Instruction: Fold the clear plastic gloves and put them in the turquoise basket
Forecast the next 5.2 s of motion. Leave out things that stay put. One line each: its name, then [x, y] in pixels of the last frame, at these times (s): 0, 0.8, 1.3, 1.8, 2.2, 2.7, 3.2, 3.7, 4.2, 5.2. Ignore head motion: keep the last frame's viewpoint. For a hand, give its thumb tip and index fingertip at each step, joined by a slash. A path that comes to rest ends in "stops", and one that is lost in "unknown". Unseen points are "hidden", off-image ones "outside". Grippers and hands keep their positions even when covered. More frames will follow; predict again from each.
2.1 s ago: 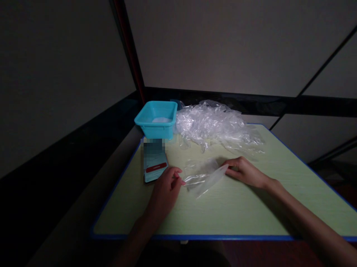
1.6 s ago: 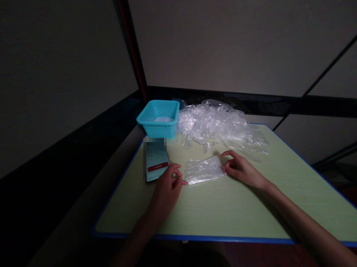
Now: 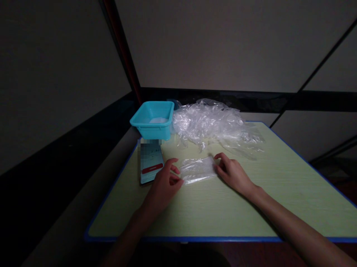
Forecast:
left hand: [182, 180]/[180, 163] [181, 182]/[184, 164] [182, 183]/[184, 161] [197, 178]/[195, 160] [233, 187]/[212, 159] [220, 185]/[201, 162] [203, 185]/[190, 164] [199, 183]/[190, 161] [179, 177]/[190, 162] [225, 220]/[226, 182]
right hand: [217, 166]/[213, 160] [216, 167]/[212, 163] [206, 177]/[202, 157] [208, 175]/[202, 158] [208, 180]/[202, 163] [207, 176]/[201, 159] unknown

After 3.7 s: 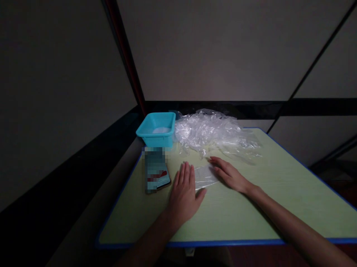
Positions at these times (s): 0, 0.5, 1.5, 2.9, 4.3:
clear plastic glove: [204, 177] [205, 180] [200, 175] [197, 178] [198, 174]
left hand: [203, 189]/[193, 168] [184, 184]/[193, 169] [229, 225]/[228, 187] [228, 221]/[226, 189] [230, 228]/[226, 188]
right hand: [215, 168]/[209, 159] [223, 169]/[218, 170] [223, 168]/[220, 170] [191, 180]/[179, 165] [213, 162]/[206, 171]

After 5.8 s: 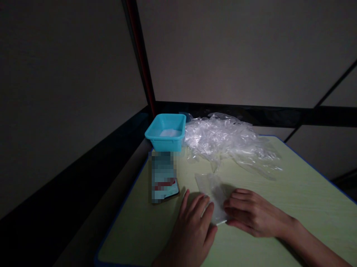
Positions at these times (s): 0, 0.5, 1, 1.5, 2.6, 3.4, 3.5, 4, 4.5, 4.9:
clear plastic glove: [213, 196] [214, 196] [214, 196] [213, 194] [214, 193] [212, 188] [210, 189] stops
left hand: [215, 223]/[217, 208] [209, 222]/[218, 207] [210, 223]/[219, 208] [209, 220]/[218, 212] [202, 211]/[201, 181] [202, 195]/[197, 165] [202, 195]/[197, 165] [201, 194]/[197, 165] [200, 194]/[197, 166] [200, 196]/[198, 170]
right hand: [227, 225]/[231, 221] [231, 216]/[237, 222] [231, 216]/[238, 224] [231, 217]/[236, 221] [228, 200]/[220, 196] [224, 191]/[216, 177] [218, 209]/[210, 182] unknown

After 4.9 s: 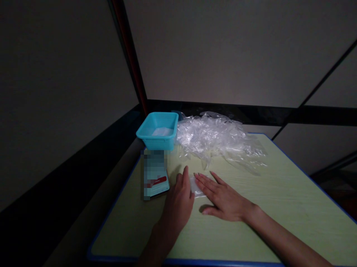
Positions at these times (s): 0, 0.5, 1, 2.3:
left hand: [190, 193]/[189, 168] [216, 210]/[199, 181] [214, 210]/[199, 182] [210, 207]/[200, 180]
right hand: [202, 216]/[194, 181] [203, 215]/[195, 181] [207, 207]/[203, 174] [208, 208]/[201, 189]

